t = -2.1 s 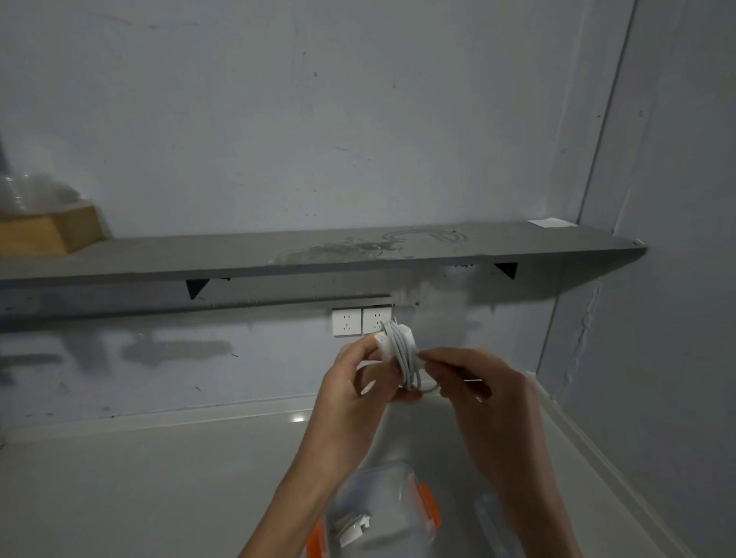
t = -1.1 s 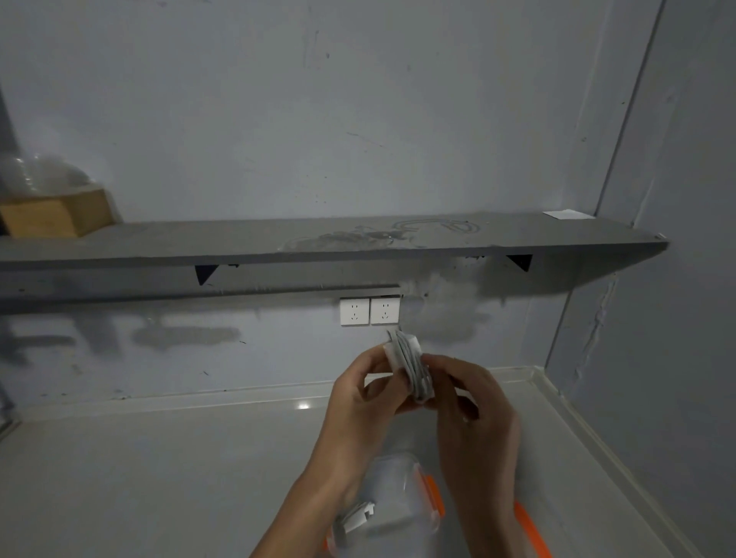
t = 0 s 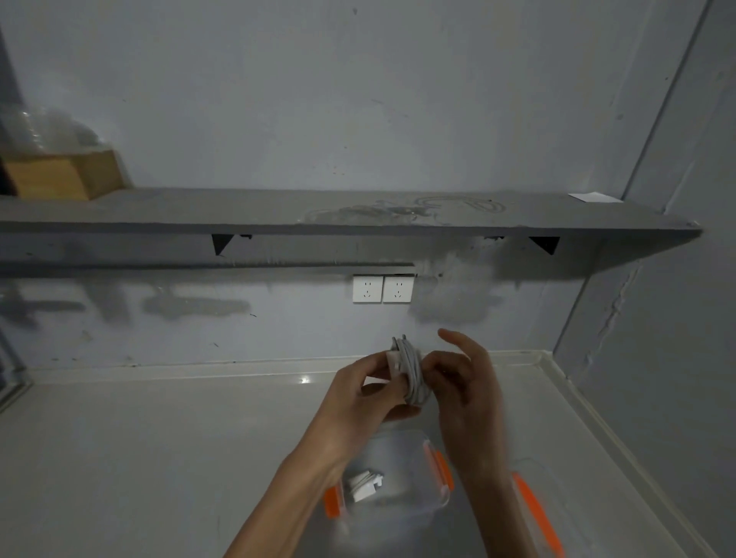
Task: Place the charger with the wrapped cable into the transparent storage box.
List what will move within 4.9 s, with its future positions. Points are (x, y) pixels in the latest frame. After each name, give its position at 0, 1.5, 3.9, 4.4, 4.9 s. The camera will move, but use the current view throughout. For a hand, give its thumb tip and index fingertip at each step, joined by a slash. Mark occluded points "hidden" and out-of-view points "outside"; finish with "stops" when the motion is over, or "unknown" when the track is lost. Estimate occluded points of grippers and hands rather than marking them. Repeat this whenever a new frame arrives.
white charger with wrapped cable: (407, 370) (371, 438) (405, 482) (402, 479) (401, 474)
left hand: (409, 375)/(421, 358) (363, 441)/(361, 436) (407, 478)/(404, 472) (374, 497)/(369, 506) (380, 488)/(379, 487)
right hand: (435, 374)/(443, 334) (388, 406)/(386, 408) (420, 477)/(425, 449) (400, 490)/(404, 502) (385, 479)/(401, 490)

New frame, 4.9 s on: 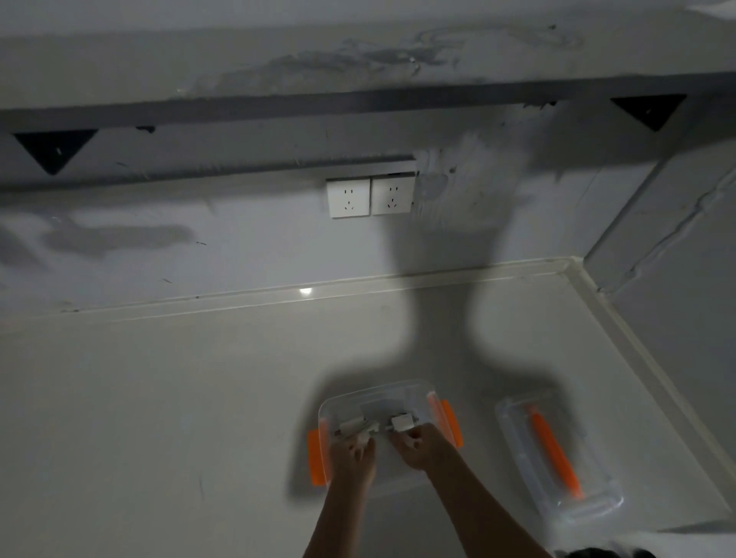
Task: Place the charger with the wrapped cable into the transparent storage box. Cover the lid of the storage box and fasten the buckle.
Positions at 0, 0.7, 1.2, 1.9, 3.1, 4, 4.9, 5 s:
clear lid with orange handle: (558, 453) (558, 453) (566, 466) (458, 444) (386, 435) (378, 396) (374, 389) (376, 388)
clear storage box with orange buckles: (383, 437) (383, 437) (383, 437) (383, 437) (387, 441) (379, 404) (376, 397) (379, 395)
left hand: (377, 442)/(376, 440) (531, 392)/(518, 380) (536, 426)/(518, 397) (423, 469)/(402, 444) (329, 483)/(311, 437) (370, 406)/(354, 382) (342, 408)/(332, 400) (341, 404)/(333, 400)
right hand: (382, 437)/(402, 438) (584, 515)/(599, 515) (614, 532)/(623, 531) (527, 450)/(519, 422) (447, 438)/(446, 404) (391, 395)/(400, 363) (420, 391)/(424, 411) (422, 386)/(429, 410)

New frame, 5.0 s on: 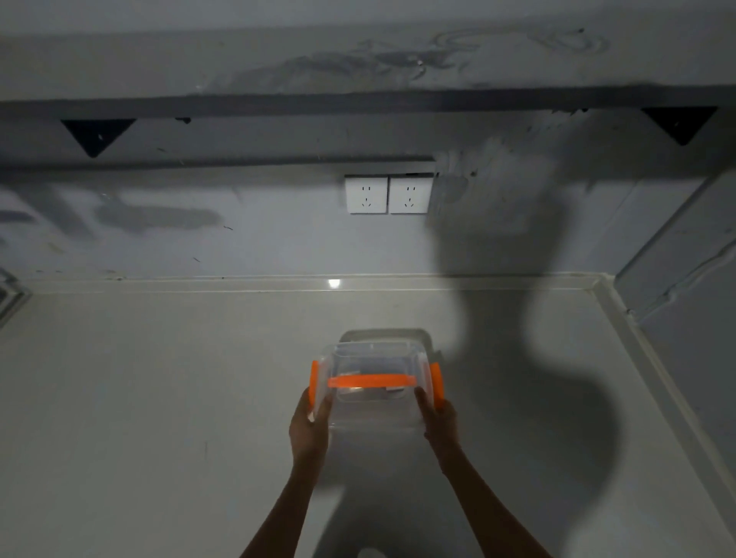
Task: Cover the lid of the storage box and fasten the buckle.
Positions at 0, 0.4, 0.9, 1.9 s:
left hand: (334, 392)/(328, 387) (323, 392)/(317, 386) (324, 392)/(314, 384) (330, 392)/(306, 379)
right hand: (416, 385)/(422, 410) (417, 387)/(421, 399) (415, 387)/(425, 388) (420, 388)/(432, 367)

